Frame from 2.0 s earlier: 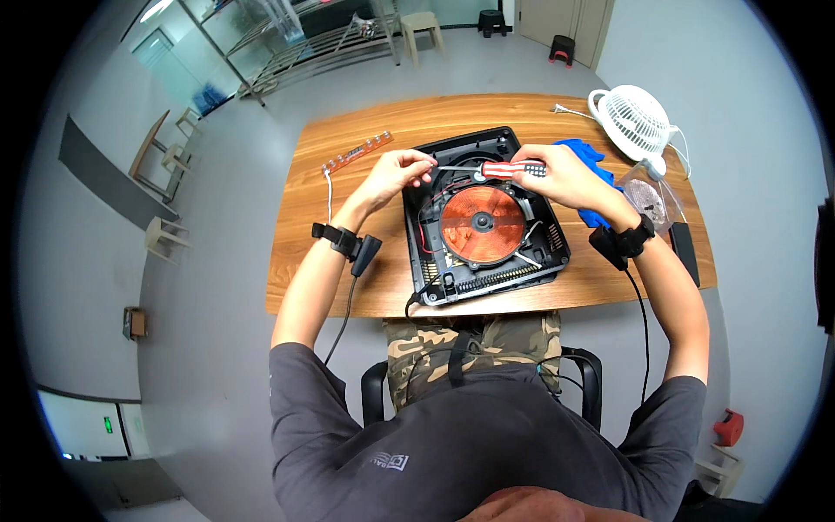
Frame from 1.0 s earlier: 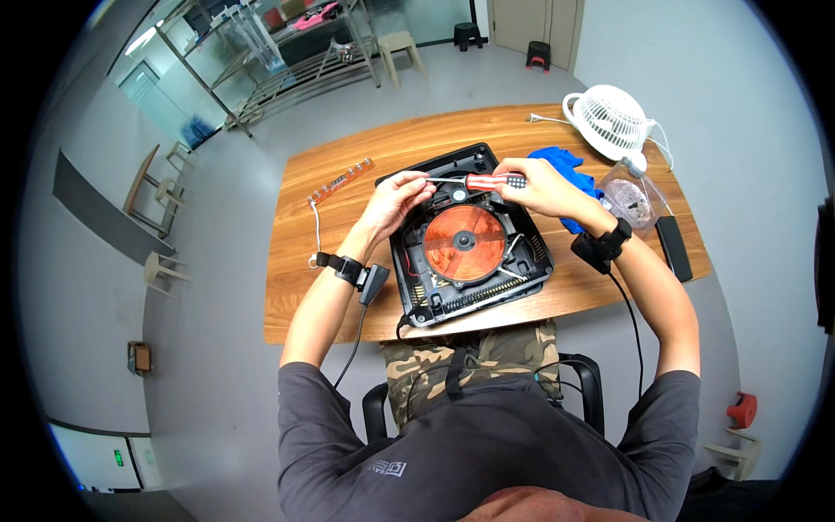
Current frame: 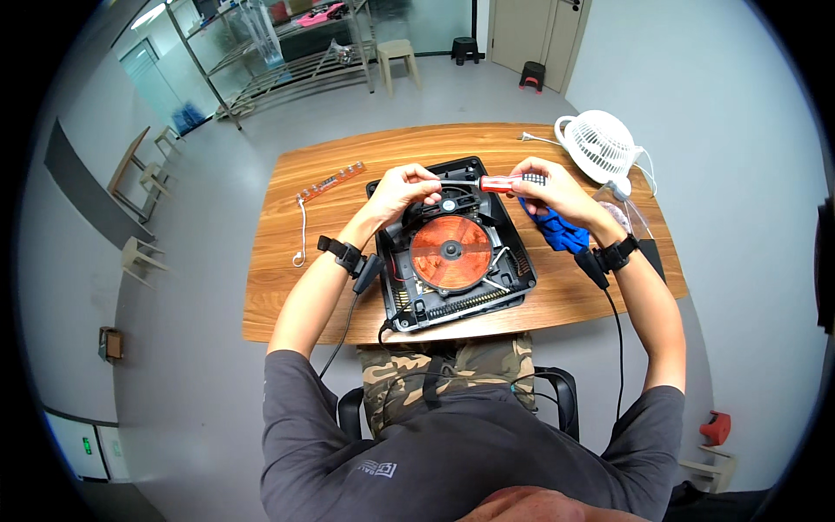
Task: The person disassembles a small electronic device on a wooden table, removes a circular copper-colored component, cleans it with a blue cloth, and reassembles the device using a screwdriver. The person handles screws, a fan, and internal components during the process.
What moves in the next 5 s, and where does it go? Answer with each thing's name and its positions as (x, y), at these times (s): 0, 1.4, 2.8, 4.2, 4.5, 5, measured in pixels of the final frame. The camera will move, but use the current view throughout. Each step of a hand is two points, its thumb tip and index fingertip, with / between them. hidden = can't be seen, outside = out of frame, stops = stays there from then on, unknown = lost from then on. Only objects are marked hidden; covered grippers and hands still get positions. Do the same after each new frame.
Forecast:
red-handled screwdriver: (494, 184) (503, 176) (483, 168) stops
small metal screw: (438, 181) (476, 197) hidden hidden hidden hidden
left hand: (435, 184)/(436, 181) (442, 212)/(445, 203) stops
right hand: (514, 186)/(512, 182) (509, 179)/(515, 163) (477, 148)/(489, 143) (477, 140)/(491, 135) (469, 150)/(484, 152) (471, 154)/(477, 129)

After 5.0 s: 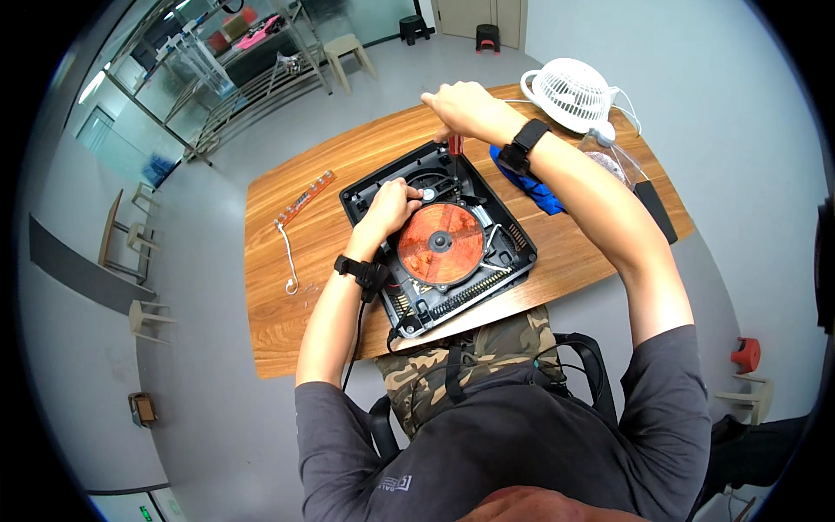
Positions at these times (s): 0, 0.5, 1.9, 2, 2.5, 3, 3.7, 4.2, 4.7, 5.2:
left hand: (420, 205)/(419, 193) (419, 207)/(420, 195) (420, 206)/(420, 195) (419, 206)/(420, 195) (423, 205)/(423, 193) (422, 205)/(421, 195) (425, 200)/(425, 186) (308, 267)/(305, 261) (308, 300)/(305, 296) (301, 300)/(302, 297)
right hand: (436, 136)/(436, 108) (433, 122)/(449, 125) (425, 124)/(452, 122) (432, 128)/(454, 113) (434, 126)/(465, 127) (446, 133)/(455, 124) (459, 136)/(475, 120) (455, 135)/(470, 120) (456, 134)/(470, 122) (453, 137)/(465, 125)

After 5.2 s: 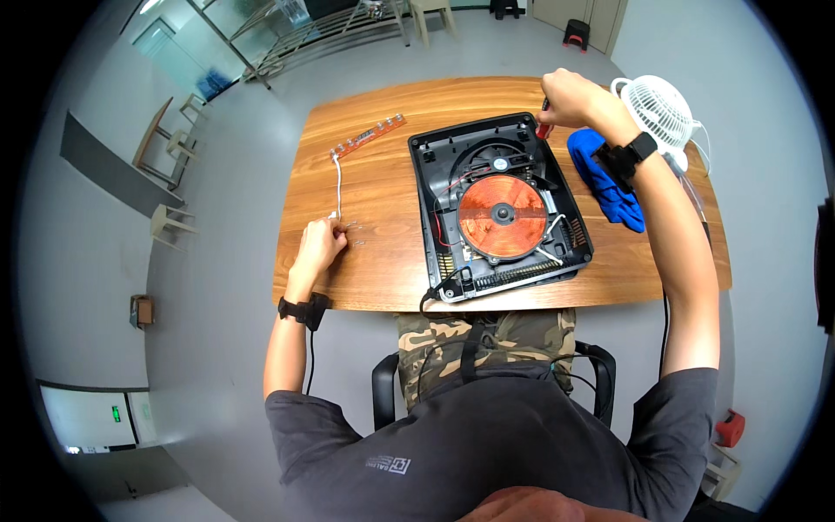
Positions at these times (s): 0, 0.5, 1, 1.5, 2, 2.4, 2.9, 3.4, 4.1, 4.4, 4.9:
red-handled screwdriver: (543, 132) (534, 119) (477, 136) (478, 139) (481, 140) (481, 138) (478, 140) (474, 143) (478, 141) (485, 130) (478, 140)
small metal screw: (347, 228) (398, 197) (458, 164) (463, 166) (463, 169) (465, 169) (464, 169) hidden hidden hidden hidden
left hand: (339, 234)/(341, 232) (413, 175)/(410, 171) (456, 170)/(456, 167) (459, 172)/(457, 168) (459, 170)/(457, 167) (461, 171)/(459, 167) (461, 170)/(459, 167) (462, 171)/(456, 167) (461, 172)/(457, 166) (452, 177)/(449, 159) (459, 183)/(461, 164)
right hand: (542, 116)/(557, 108) (531, 107)/(549, 93) (475, 129)/(499, 106) (476, 130)/(501, 110) (483, 130)/(505, 111) (480, 129)/(505, 111) (481, 133)/(501, 111) (472, 139)/(491, 115) (472, 137)/(503, 116) (479, 122)/(508, 103) (474, 132)/(497, 111)

